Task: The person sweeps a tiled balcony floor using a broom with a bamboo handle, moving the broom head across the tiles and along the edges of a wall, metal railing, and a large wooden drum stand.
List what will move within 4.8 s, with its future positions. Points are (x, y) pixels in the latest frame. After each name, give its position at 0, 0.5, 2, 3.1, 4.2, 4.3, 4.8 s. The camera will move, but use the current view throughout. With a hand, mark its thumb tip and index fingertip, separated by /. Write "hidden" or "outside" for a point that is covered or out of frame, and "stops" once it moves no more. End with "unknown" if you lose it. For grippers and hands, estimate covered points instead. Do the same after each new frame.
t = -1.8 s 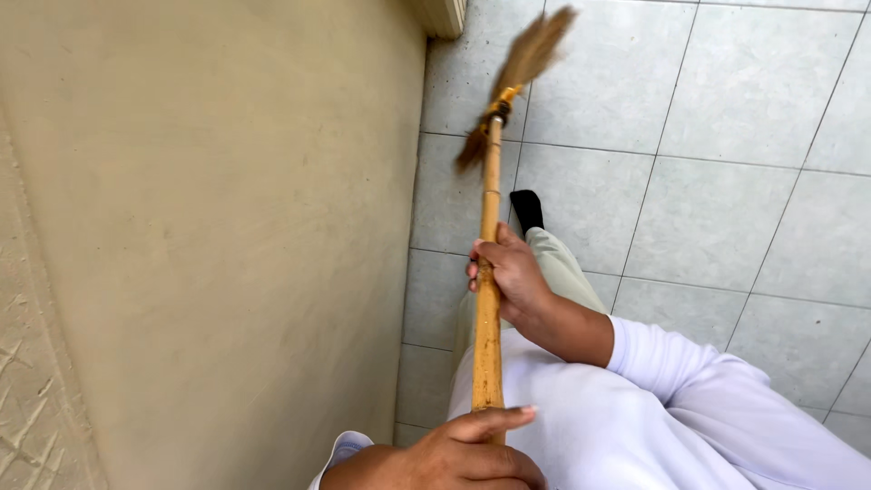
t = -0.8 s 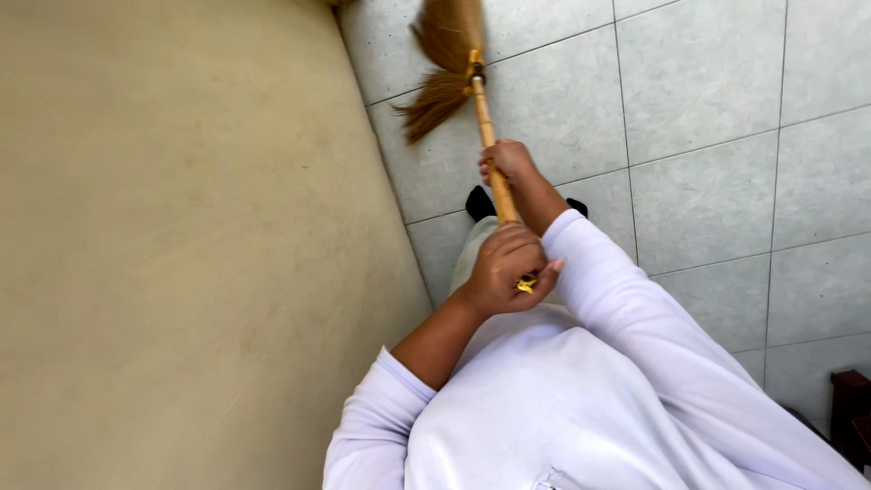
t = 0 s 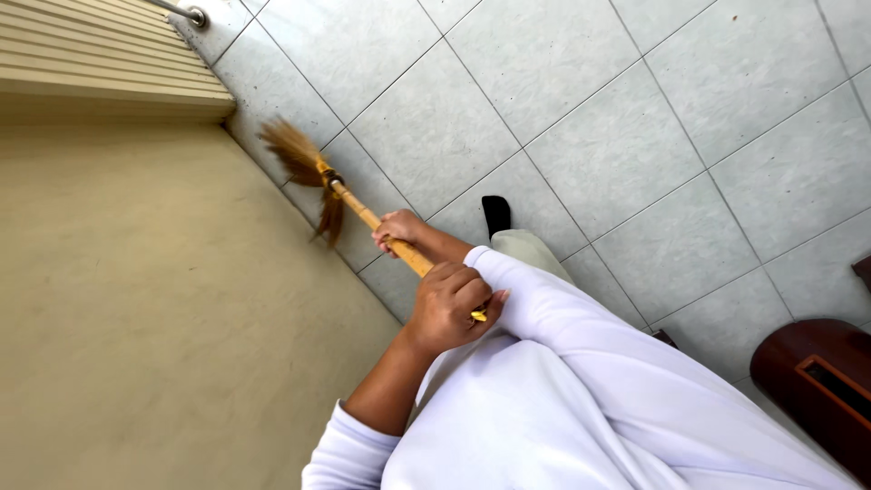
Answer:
straw broom with bamboo handle: (365, 215) (522, 192) (231, 72) outside outside outside outside
left hand: (509, 289)/(481, 301) (607, 474)/(576, 460) (366, 96)/(334, 104) (662, 94)/(633, 64) outside outside outside
right hand: (374, 234)/(377, 235) (511, 227)/(517, 220) (298, 119)/(298, 109) outside outside outside outside

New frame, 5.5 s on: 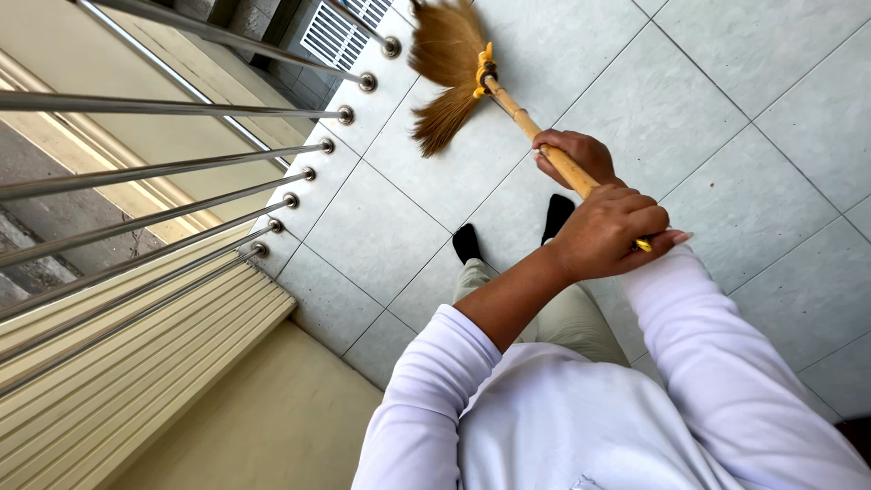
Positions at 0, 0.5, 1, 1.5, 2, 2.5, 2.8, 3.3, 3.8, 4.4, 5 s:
straw broom with bamboo handle: (520, 117) (791, 77) (680, 160) (723, 55) (588, 9) outside outside outside outside outside outside
left hand: (681, 239)/(647, 238) outside/(767, 484) (832, 311)/(791, 296) (807, 390)/(746, 362) outside/(770, 1) outside outside outside outside outside outside
right hand: (538, 157)/(539, 145) (655, 204)/(671, 188) (640, 207)/(643, 195) (622, 169)/(637, 160) (573, 84)/(564, 79) outside outside outside outside (748, 93)/(756, 107) outside/(789, 3)

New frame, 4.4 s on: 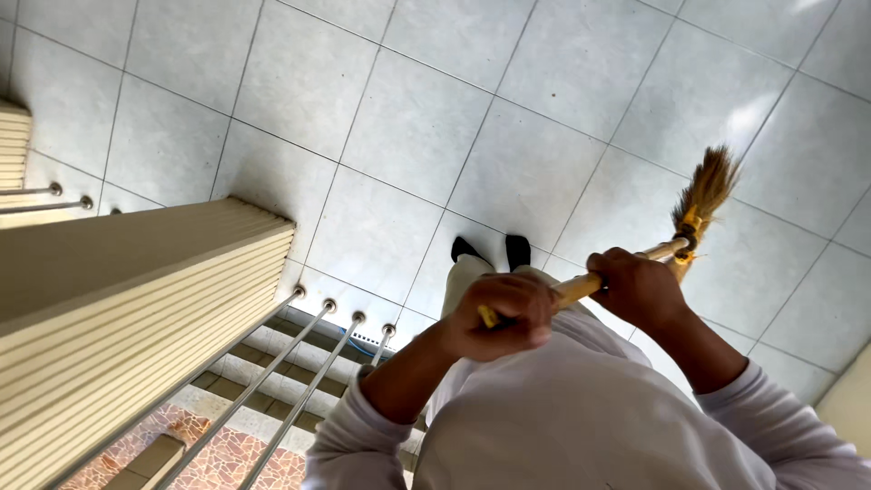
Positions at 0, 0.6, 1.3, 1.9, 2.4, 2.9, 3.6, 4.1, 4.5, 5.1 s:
straw broom with bamboo handle: (651, 256) (508, 165) (509, 135) (367, 54) (690, 125) (866, 228) (685, 49) outside (497, 14) outside
left hand: (544, 333)/(506, 333) (494, 233)/(459, 239) (402, 274)/(353, 261) (428, 197)/(387, 201) (640, 257)/(580, 234) outside/(852, 256) (692, 66)/(677, 91) (637, 30)/(597, 64) (565, 34)/(511, 54) (479, 7)/(438, 46)
right hand: (590, 285)/(597, 273) (465, 210)/(477, 205) (469, 216)/(487, 205) (357, 139)/(370, 131) (589, 195)/(612, 194) (788, 247)/(791, 247) (595, 112)/(607, 112) (517, 66)/(532, 52) (486, 96)/(500, 92) (417, 23)/(433, 6)

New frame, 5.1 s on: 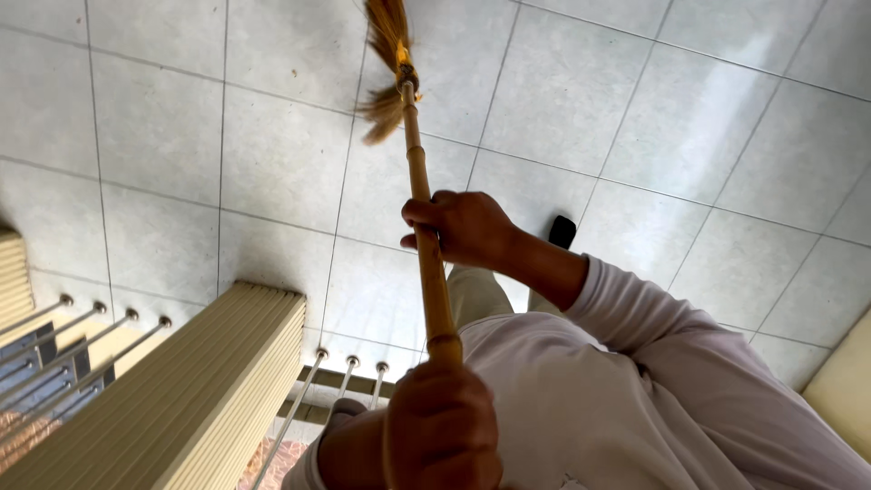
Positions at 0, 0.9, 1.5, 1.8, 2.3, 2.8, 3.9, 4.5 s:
straw broom with bamboo handle: (416, 157) (770, 105) outside outside outside outside outside outside
left hand: (494, 479)/(459, 465) (856, 209)/(824, 225) outside outside outside outside outside outside
right hand: (408, 246)/(419, 223) (663, 163)/(671, 158) (848, 131)/(864, 122) (741, 73)/(750, 68) outside outside outside outside

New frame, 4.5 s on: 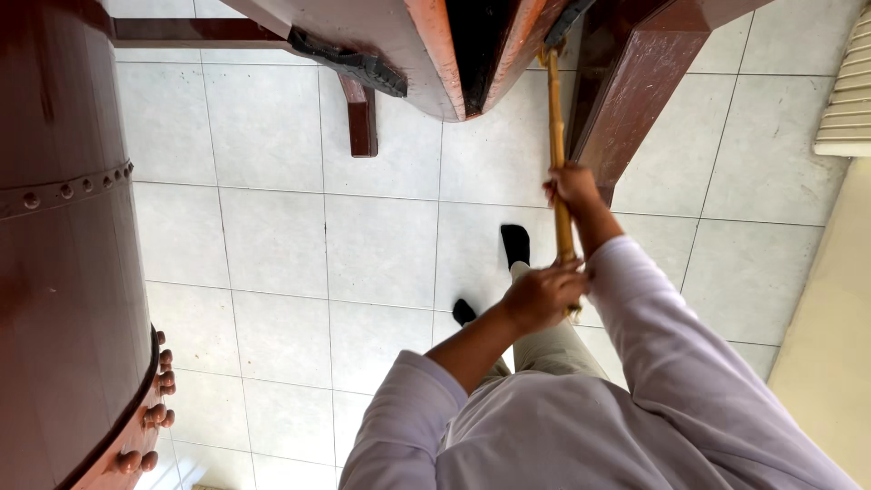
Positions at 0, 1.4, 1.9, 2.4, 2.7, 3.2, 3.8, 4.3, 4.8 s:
straw broom with bamboo handle: (557, 129) (548, 130) (508, 250) (436, 372) (365, 387) (409, 378) (296, 362) (347, 120) (337, 136)
left hand: (578, 295)/(586, 287) (511, 379)/(502, 361) (447, 482)/(438, 452) outside outside outside outside (409, 259)/(410, 257) (437, 322)/(429, 329)
right hand: (553, 170)/(551, 168) (549, 163)/(552, 156) (509, 271)/(502, 272) (472, 365)/(468, 358) (395, 377)/(399, 376) (440, 350)/(444, 354) (361, 338)/(359, 327) (383, 125)/(382, 132) (384, 183)/(396, 146)

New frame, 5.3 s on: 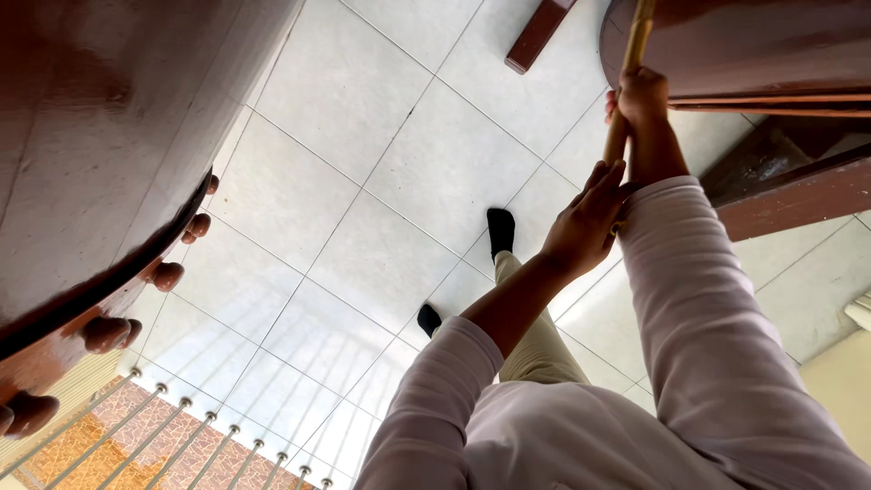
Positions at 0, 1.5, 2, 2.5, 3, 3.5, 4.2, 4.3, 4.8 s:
straw broom with bamboo handle: (638, 30) (455, 255) (364, 388) (364, 329) (139, 336) (250, 381) (189, 361) (271, 368) (216, 332)
left hand: (610, 220)/(629, 176) (407, 389)/(413, 371) outside (326, 447)/(328, 431) outside outside outside outside (255, 489)/(244, 489)
right hand: (625, 68)/(618, 77) (444, 266)/(457, 253) (392, 400)/(393, 399) (401, 308)/(403, 314) (212, 323)/(218, 328) (312, 336)/(315, 348) (273, 337)/(278, 341) (330, 316)/(334, 322) (275, 334)/(282, 330)

